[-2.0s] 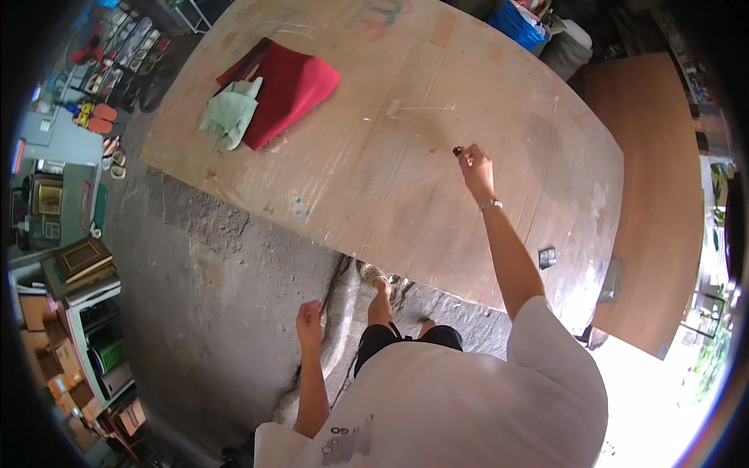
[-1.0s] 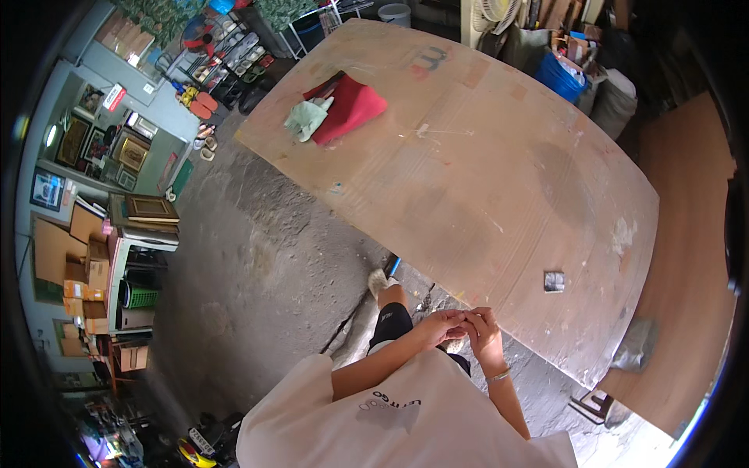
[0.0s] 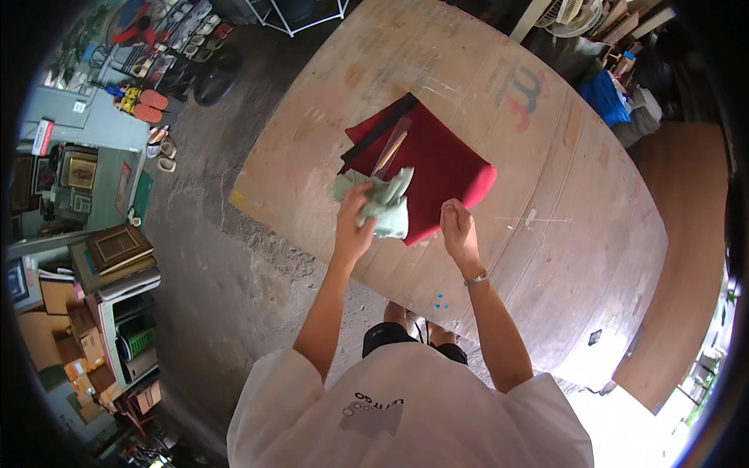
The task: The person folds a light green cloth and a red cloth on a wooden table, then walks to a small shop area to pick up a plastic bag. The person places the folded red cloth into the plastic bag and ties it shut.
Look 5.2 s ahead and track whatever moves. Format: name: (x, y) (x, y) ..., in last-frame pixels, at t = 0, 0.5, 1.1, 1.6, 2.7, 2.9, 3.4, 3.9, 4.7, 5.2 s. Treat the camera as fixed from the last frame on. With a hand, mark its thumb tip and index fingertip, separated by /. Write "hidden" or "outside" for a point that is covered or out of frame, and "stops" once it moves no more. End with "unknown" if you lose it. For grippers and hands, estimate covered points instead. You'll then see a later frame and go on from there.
light green cloth: (379, 201) (281, 212) (315, 135) (297, 147) stops
clear plastic ruler: (391, 145) (391, 145) (391, 145) (391, 145) (367, 208) (358, 163) (500, 290) (558, 393) outside (610, 454)
thin wooden-handled craft tool: (392, 150) (392, 150) (392, 150) (392, 150) (420, 150) (420, 120) (521, 259) (534, 383) (545, 453) (582, 435)
left hand: (374, 214)/(368, 201) (222, 179)/(234, 175) (334, 187)/(323, 178) (313, 204)/(301, 186) (346, 218)/(341, 214) (347, 214)/(341, 210) (331, 221)/(328, 215) (325, 227)/(323, 226) (552, 443)/(547, 442) (585, 431)/(579, 435)
right hand: (449, 206)/(444, 215) (443, 200)/(437, 200) (451, 219)/(449, 237) (410, 177)/(411, 175) (425, 143)/(426, 138) (430, 120)/(431, 115) (526, 254)/(527, 255) (534, 378)/(532, 379) (544, 455)/(542, 454) (573, 441)/(569, 442)

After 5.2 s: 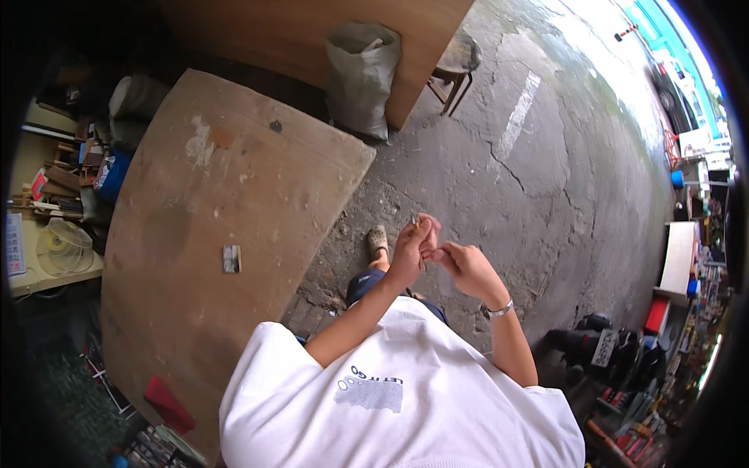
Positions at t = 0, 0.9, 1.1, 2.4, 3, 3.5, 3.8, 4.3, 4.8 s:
clear plastic ruler: (419, 240) (273, 115) (246, 105) hidden hidden (153, 103) (156, 109) (163, 38) (148, 2)
thin wooden-handled craft tool: (418, 243) (311, 126) (278, 111) hidden hidden hidden hidden (166, 44) (140, 49)
small wood offcut: hidden hidden (261, 114) (261, 114) (257, 96) (331, 41) hidden hidden hidden
left hand: (424, 222)/(434, 230) (279, 119)/(287, 119) (255, 106)/(263, 105) (154, 96)/(158, 92) (157, 98)/(159, 96) (159, 103)/(162, 105) (162, 110)/(165, 110) (171, 36)/(173, 39) (143, 42)/(146, 45)
right hand: (439, 257)/(443, 259) (373, 18)/(373, 26) (368, 40)/(370, 40) (264, 110)/(267, 108) (262, 98)/(264, 95) (335, 46)/(339, 46) (384, 58)/(399, 57) (209, 6)/(211, 8) outside

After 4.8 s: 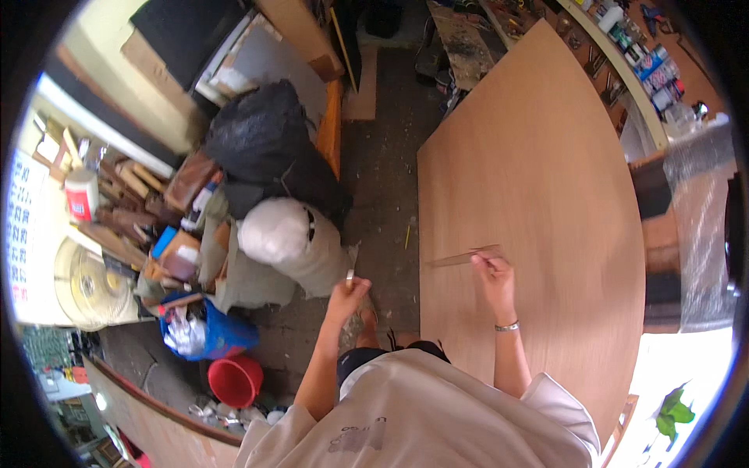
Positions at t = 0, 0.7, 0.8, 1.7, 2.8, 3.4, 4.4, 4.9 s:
clear plastic ruler: (465, 256) (475, 29) (468, 10) outside hidden hidden hidden hidden
thin wooden-handled craft tool: (350, 278) (364, 96) (363, 80) (380, 12) outside (464, 36) (493, 42) (580, 98)
left hand: (367, 282)/(365, 285) (359, 85)/(360, 91) (359, 71)/(359, 76) (372, 7)/(376, 7) outside (427, 2)/(424, 2) (401, 5)/(401, 8) (404, 37)/(401, 38)
right hand: (475, 258)/(474, 253) (475, 28)/(480, 29) (476, 12)/(480, 13) outside outside (462, 35)/(463, 36) (498, 42)/(496, 45) (586, 93)/(586, 102)

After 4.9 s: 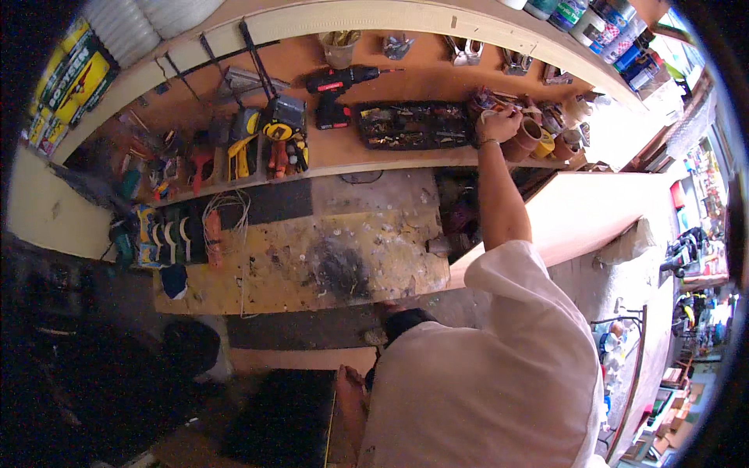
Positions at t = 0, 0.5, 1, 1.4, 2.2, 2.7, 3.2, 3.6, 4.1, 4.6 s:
small bent metal piece: hidden hidden (312, 284) (412, 313) (544, 337) (568, 302) (596, 260) hidden hidden hidden
left hand: (340, 366)/(349, 371) (300, 328)/(306, 318) (295, 275)/(310, 268) (349, 278)/(367, 281) (550, 328)/(549, 342) (573, 297)/(571, 302) (599, 257)/(598, 260) (622, 254)/(621, 256) (647, 226)/(644, 225) (634, 231)/(630, 228)
right hand: (511, 103)/(512, 108) (493, 97)/(502, 98) (488, 80)/(503, 83) (387, 280)/(384, 272) (543, 340)/(544, 336) (597, 327)/(597, 326) (552, 362)/(546, 366) (609, 323)/(607, 324) (659, 302)/(657, 301) (667, 294)/(666, 295)

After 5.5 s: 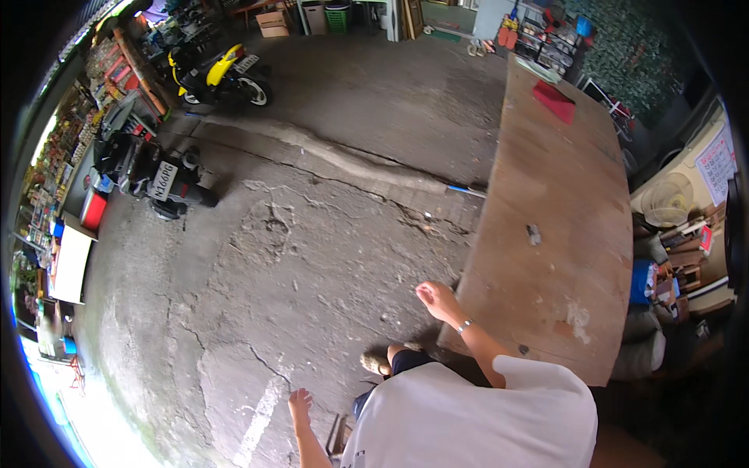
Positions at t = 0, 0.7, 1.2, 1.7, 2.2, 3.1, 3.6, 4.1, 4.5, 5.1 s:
light green cloth: (537, 69) (537, 69) (537, 69) (537, 69) (540, 82) (546, 21) (527, 38) (543, 33) (527, 63) (524, 68)
left hand: (302, 389)/(306, 388) (302, 287)/(303, 290) (325, 187)/(323, 191) (408, 72)/(407, 74) (443, 67)/(441, 71) (538, 27)/(543, 35) (525, 37)/(525, 43) (538, 34)/(540, 36) (514, 58)/(515, 60) (508, 66)/(509, 65)
right hand: (419, 291)/(420, 290) (402, 192)/(406, 192) (455, 107)/(455, 108) (513, 84)/(514, 88) (553, 91)/(559, 99) (567, 28)/(564, 31) (535, 49)/(534, 54) (543, 46)/(547, 49) (515, 67)/(518, 71) (514, 71)/(515, 73)

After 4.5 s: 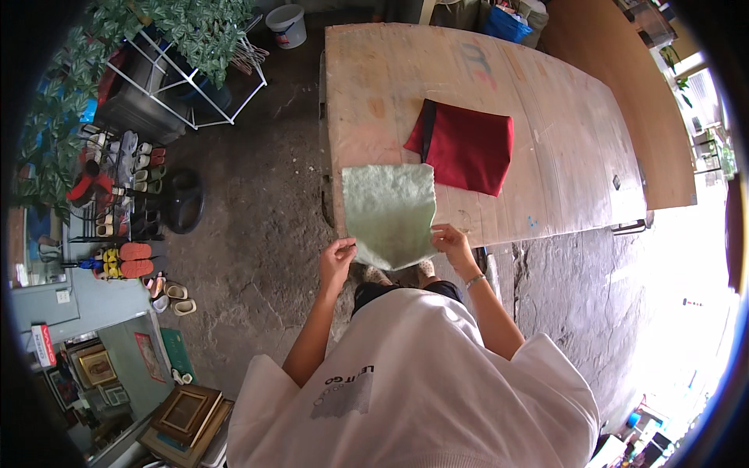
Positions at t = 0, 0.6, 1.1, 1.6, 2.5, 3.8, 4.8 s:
light green cloth: (390, 213) (392, 217) (390, 198) (405, 173) (450, 210) (449, 251) (445, 205)
left hand: (354, 248)/(353, 243) (362, 252)/(350, 251) (316, 182)/(311, 190) (318, 159)/(308, 131) (328, 174)/(323, 163) (385, 261)/(392, 247) (430, 215)/(424, 195)
right hand: (435, 240)/(433, 231) (434, 239)/(431, 235) (460, 174)/(455, 165) (496, 149)/(493, 134) (550, 172)/(538, 146) (502, 242)/(493, 243) (503, 165)/(513, 170)

